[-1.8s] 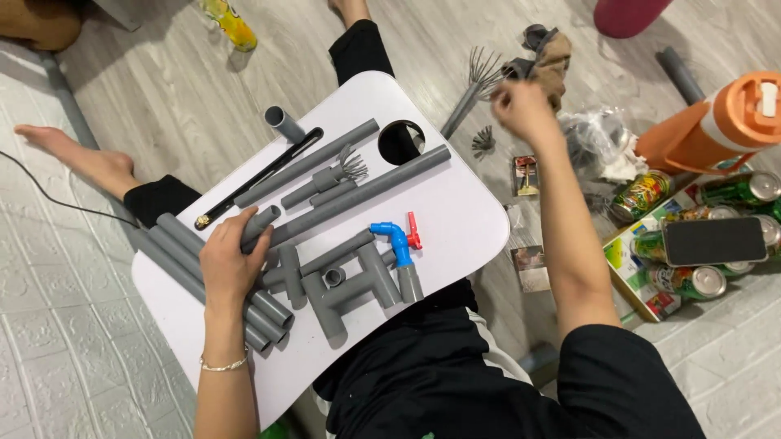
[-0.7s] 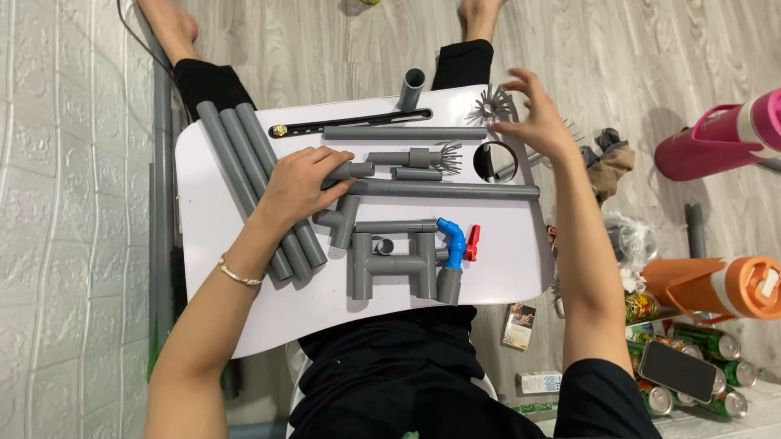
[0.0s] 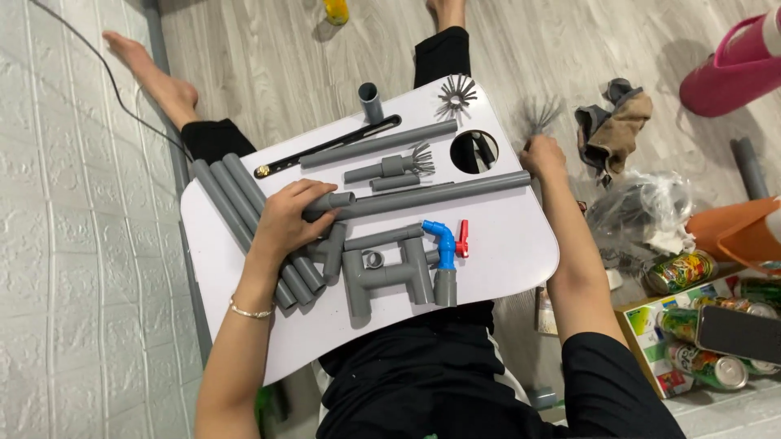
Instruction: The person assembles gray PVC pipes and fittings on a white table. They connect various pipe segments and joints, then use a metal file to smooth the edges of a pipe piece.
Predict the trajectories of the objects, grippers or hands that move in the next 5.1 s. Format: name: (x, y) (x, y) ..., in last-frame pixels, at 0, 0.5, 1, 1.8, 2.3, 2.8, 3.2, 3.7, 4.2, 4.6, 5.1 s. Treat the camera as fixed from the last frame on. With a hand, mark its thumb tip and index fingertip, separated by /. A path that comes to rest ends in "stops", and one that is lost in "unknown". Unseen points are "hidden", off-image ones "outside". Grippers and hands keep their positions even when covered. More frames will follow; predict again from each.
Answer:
gray pipe with long whisk-like prongs: (537, 132) (587, 54) (466, 150) (470, 148) (589, 87) (558, 129) (550, 128) (545, 135) hidden hidden hidden
left hand: (336, 213)/(337, 188) (329, 216)/(326, 194) (333, 215)/(330, 194) (336, 215)/(330, 195) (329, 214)/(325, 193) (333, 204)/(328, 183) (335, 208)/(331, 187) (335, 205)/(331, 185) (335, 208)/(330, 188) (343, 202)/(331, 178) (353, 210)/(342, 185)
right hand: (523, 153)/(526, 150) (539, 90)/(567, 52) (496, 169)/(501, 135) (507, 123)/(495, 120) (671, 54)/(658, 52) (598, 126)/(588, 122) (585, 124)/(580, 122) (591, 122)/(589, 118) (566, 135)/(565, 126) (385, 196)/(370, 171) (349, 207)/(371, 220)

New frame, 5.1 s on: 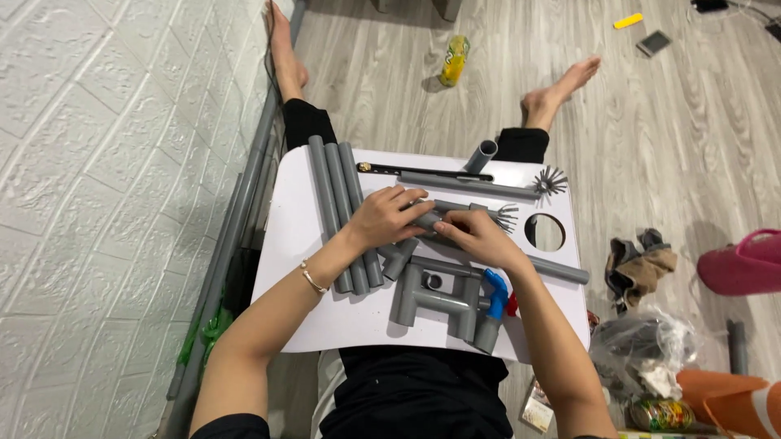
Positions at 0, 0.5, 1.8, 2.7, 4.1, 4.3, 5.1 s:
gray PVC tee fitting with pipe stub: (426, 218) (422, 216) (382, 183) (371, 186) (396, 205) (396, 207) (401, 212)
metal saw blade with black taped handle: hidden hidden (422, 226) (466, 174) (486, 191) (483, 216) (488, 231)
left hand: (431, 227)/(435, 201) (425, 229)/(421, 205) (393, 190)/(389, 173) (385, 185)/(379, 163) (408, 207)/(407, 184) (408, 206)/(406, 186) (413, 216)/(410, 194)
right hand: (438, 222)/(447, 243) (452, 214)/(444, 234) (448, 237)/(446, 230) (480, 206)/(484, 203) (435, 196)/(434, 203) (454, 193)/(450, 184) (514, 211)/(510, 212)

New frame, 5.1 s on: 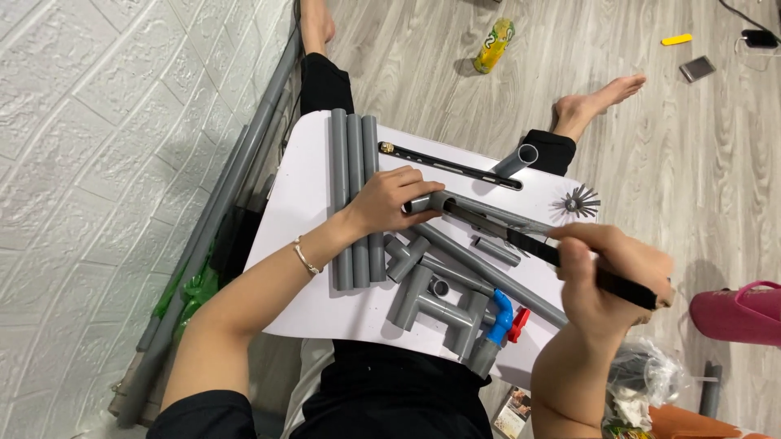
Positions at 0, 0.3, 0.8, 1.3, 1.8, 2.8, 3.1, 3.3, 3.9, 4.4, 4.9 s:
metal saw blade with black taped handle: (549, 254) (550, 249) (548, 264) (547, 253) (540, 254) (580, 234) (583, 234) (578, 238) (592, 233) (590, 223) (583, 220)
left hand: (439, 211)/(442, 187) (440, 212)/(443, 189) (437, 215)/(446, 192) (441, 213)/(450, 192) (441, 217)/(452, 194) (442, 217)/(444, 193) (443, 221)/(447, 198) (442, 227)/(447, 203) (442, 215)/(450, 195) (441, 213)/(446, 190) (439, 211)/(444, 190)
right hand: (571, 234)/(560, 233) (580, 232)/(553, 236) (576, 259)/(562, 256) (584, 242)/(553, 252) (566, 241)/(542, 248) (652, 222)/(604, 224) (649, 219)/(607, 222) (639, 227)/(596, 229) (678, 214)/(618, 223) (674, 202)/(615, 212) (655, 203)/(605, 209)

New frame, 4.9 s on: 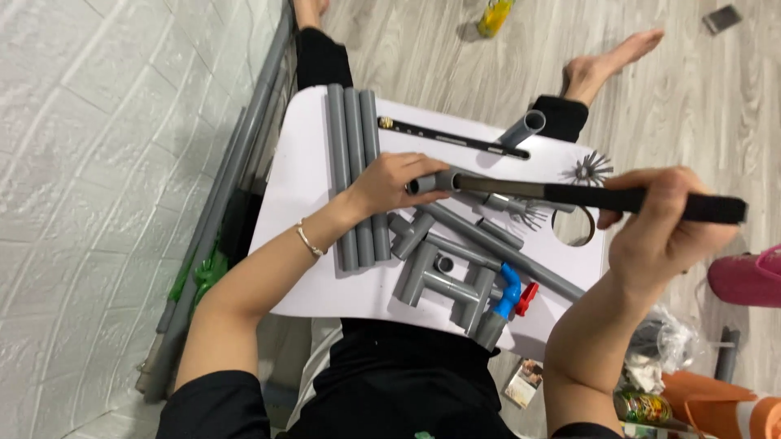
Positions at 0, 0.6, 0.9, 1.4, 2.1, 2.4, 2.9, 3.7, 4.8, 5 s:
metal saw blade with black taped handle: (596, 196) (604, 188) (591, 187) (614, 188) (617, 186) (620, 187) (705, 202) (625, 155) (612, 156) (603, 144)
left hand: (443, 192)/(447, 169) (443, 194)/(447, 171) (444, 193)/(446, 169) (443, 193)/(446, 169) (444, 194)/(448, 169) (442, 195)/(446, 166) (438, 184)/(447, 153) (440, 178)/(440, 161) (436, 176)/(434, 162) (431, 176)/(434, 160)
right hand: (677, 176)/(621, 183) (687, 164)/(635, 181) (634, 160)/(592, 173) (684, 161)/(633, 177) (684, 162)/(647, 171) (706, 161)/(640, 174) outside (717, 130)/(661, 134) (725, 137)/(685, 131) (715, 134)/(665, 133)

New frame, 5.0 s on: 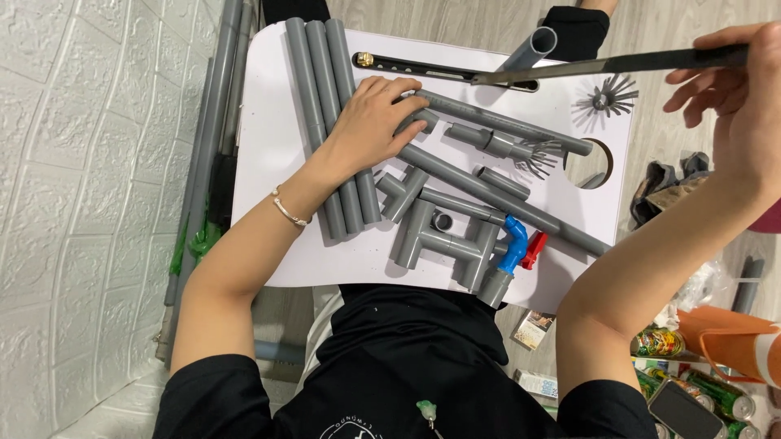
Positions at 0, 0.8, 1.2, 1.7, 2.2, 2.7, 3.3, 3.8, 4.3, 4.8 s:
gray PVC tee fitting with pipe stub: (420, 119) (371, 96) stops
gray PVC tee fitting: (402, 193) (402, 193) (411, 192) (490, 108) (544, 40) (512, 81) (496, 106) (487, 82) (496, 96) (505, 84)
metal saw blade with black taped handle: (625, 63) (603, 74) (625, 76) outside (431, 29) (400, 110) (408, 152) (407, 79) (406, 130) (408, 100)
left hand: (421, 122)/(423, 103) (425, 164)/(399, 162) (407, 214)/(393, 183) (475, 87)/(498, 80) (493, 6)/outside (537, 166)/outside (538, 175)/(578, 42) (552, 152)/(567, 15) (548, 170)/(577, 29) (566, 209)/outside
right hand: (776, 35)/(706, 40) (718, 46)/(681, 43) (774, 50)/(726, 45) (686, 85)/(714, 6) (576, 109)/(589, 55) (546, 152)/(578, 101) (548, 147)/(579, 111) (544, 134)/(587, 90) (543, 148)/(580, 108) (552, 161)/(583, 108)

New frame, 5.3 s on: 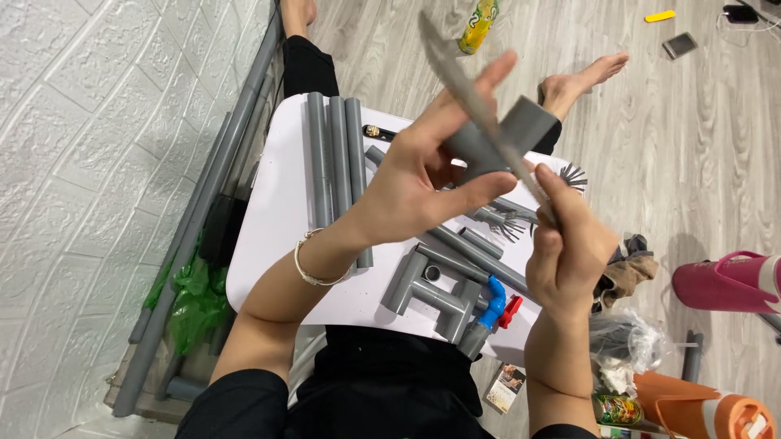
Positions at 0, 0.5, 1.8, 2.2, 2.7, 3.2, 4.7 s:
gray PVC tee fitting: (503, 140) (488, 161) (487, 209) (505, 177) (527, 193) (524, 184) (534, 205)
metal saw blade with black taped handle: (488, 122) (422, 179) (429, 233) (483, 126) (457, 144) (465, 137) (451, 173)
left hand: (509, 191)/(515, 94) (483, 139)/(495, 106) (498, 257)/(484, 230) (505, 205)/(494, 194) (514, 242)/(499, 221) (523, 227)/(526, 203) (520, 243)/(516, 199)
right hand: (548, 221)/(543, 171) (498, 227)/(505, 204) (512, 260)/(530, 238) (525, 217)/(549, 208) (517, 226)/(541, 220) (521, 225)/(541, 203) (522, 243)/(545, 217)

